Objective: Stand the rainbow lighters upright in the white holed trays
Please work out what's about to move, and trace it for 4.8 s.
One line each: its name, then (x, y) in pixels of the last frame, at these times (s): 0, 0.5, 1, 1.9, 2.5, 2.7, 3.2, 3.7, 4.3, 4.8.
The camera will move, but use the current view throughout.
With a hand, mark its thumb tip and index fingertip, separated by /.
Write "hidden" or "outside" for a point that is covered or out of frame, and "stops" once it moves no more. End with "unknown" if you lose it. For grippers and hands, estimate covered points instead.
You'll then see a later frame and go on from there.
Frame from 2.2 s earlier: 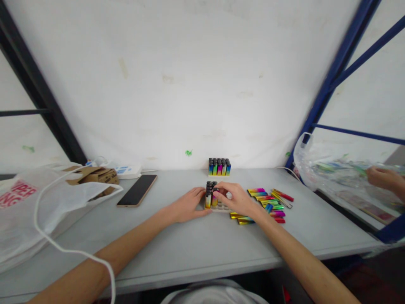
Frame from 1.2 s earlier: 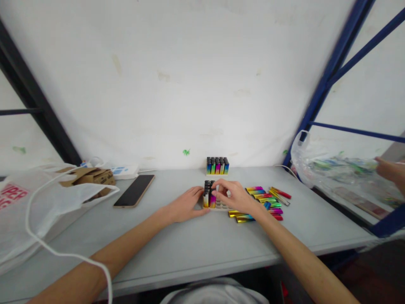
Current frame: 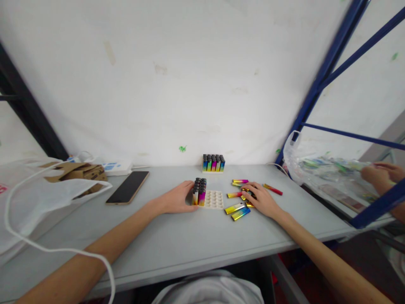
blue-gold lighter: hidden (237, 182) (230, 171) (231, 177) (229, 178) (228, 178) (219, 181) (212, 182) stops
left hand: (198, 208)/(200, 191) (204, 210)/(203, 190) (206, 209)/(203, 192) (205, 208)/(204, 191) (206, 208)/(203, 192) (205, 208)/(203, 191) (202, 208)/(201, 190) (201, 206)/(202, 189) stops
right hand: (243, 192)/(240, 189) (234, 184)/(236, 185) (227, 160)/(230, 168) (224, 169)/(228, 179) (221, 173)/(226, 182) (221, 175)/(225, 182) (216, 175)/(220, 182) (209, 185)/(215, 188) (208, 189)/(213, 191) (235, 202)/(232, 197)

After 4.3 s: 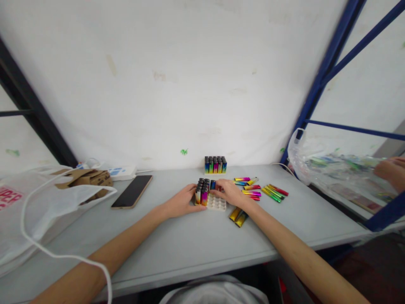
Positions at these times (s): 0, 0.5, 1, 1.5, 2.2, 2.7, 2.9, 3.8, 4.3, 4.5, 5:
blue-gold lighter: hidden hidden hidden (244, 183) (230, 169) (228, 176) (227, 180) (224, 177) (213, 188) stops
silver-gold lighter: (235, 214) (235, 214) (238, 197) hidden hidden hidden hidden hidden hidden hidden hidden
right hand: (211, 192)/(216, 193) (238, 204)/(235, 199) (242, 202)/(239, 196) (242, 185)/(243, 183) (227, 159)/(228, 167) (219, 172)/(225, 181) (219, 176)/(226, 184) (218, 175)/(220, 181) (213, 184)/(214, 184) (212, 188)/(212, 185) (214, 185)/(213, 182)

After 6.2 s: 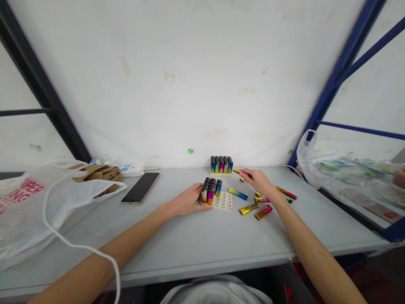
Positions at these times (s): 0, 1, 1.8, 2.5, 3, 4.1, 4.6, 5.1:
red-gold lighter: (241, 173) (234, 181) (228, 183) (219, 190) stops
magenta-gold lighter: hidden (248, 178) (248, 178) (248, 178) (248, 178) (242, 181) (238, 172) (236, 179)
right hand: (239, 174)/(238, 176) (225, 178)/(233, 186) (220, 181)/(227, 188) (215, 191)/(215, 189) (216, 189)/(216, 186) (243, 182)/(245, 182) (240, 166)/(235, 168) (227, 174)/(235, 186)

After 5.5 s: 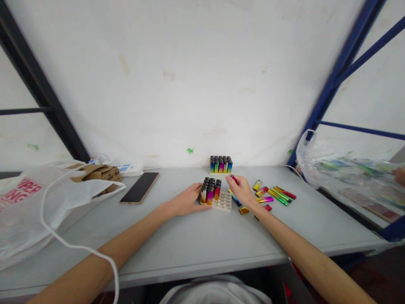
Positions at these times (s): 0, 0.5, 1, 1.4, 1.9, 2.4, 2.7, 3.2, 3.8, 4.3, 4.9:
magenta-gold lighter: (234, 181) (231, 179) (217, 196) stops
red-gold lighter: (262, 192) (262, 192) (262, 192) (262, 192) (262, 192) (262, 192) (262, 191) (254, 172) (235, 167) (235, 181) (233, 181)
right hand: (225, 176)/(232, 187) (224, 177)/(226, 182) (216, 192)/(217, 192) (215, 192)/(216, 189) (239, 174)/(238, 176) (271, 186)/(269, 185) (266, 195)/(260, 194) (256, 176)/(257, 175) (232, 163)/(232, 170) (228, 177)/(233, 186) (225, 177)/(231, 187)

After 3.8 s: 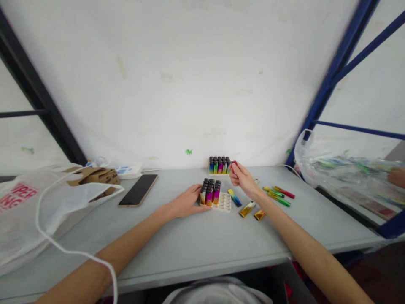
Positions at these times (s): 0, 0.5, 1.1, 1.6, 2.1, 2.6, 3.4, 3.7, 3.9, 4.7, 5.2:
red-gold lighter: (234, 167) (234, 181) (232, 182) (226, 190) (216, 198) stops
blue-gold lighter: (234, 198) (234, 198) (234, 198) (234, 198) (234, 198) (234, 198) (235, 193) (236, 183) (237, 178) (237, 182) (234, 184)
right hand: (231, 164)/(231, 171) (227, 177)/(232, 186) (224, 177)/(230, 187) (220, 184)/(226, 192) (213, 199)/(213, 191) (236, 184)/(238, 185) (233, 198)/(229, 188) (235, 185)/(232, 179) (235, 177)/(235, 172) (232, 173)/(238, 186) (232, 177)/(236, 188)

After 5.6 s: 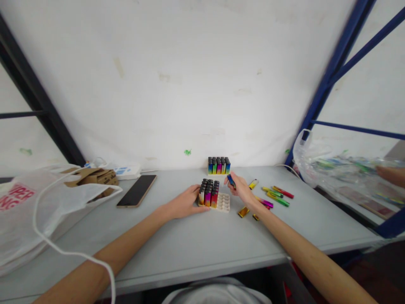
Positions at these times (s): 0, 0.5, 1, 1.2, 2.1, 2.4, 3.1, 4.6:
blue-gold lighter: (231, 182) (224, 186) (222, 189) stops
red-gold lighter: (283, 192) (283, 192) (283, 192) (280, 191) (267, 190) (259, 173) hidden (225, 192)
right hand: (229, 171)/(226, 184) (222, 181)/(224, 179) (225, 191)/(225, 191) (248, 179)/(245, 177) (266, 193)/(263, 188) (259, 174)/(257, 169) unknown

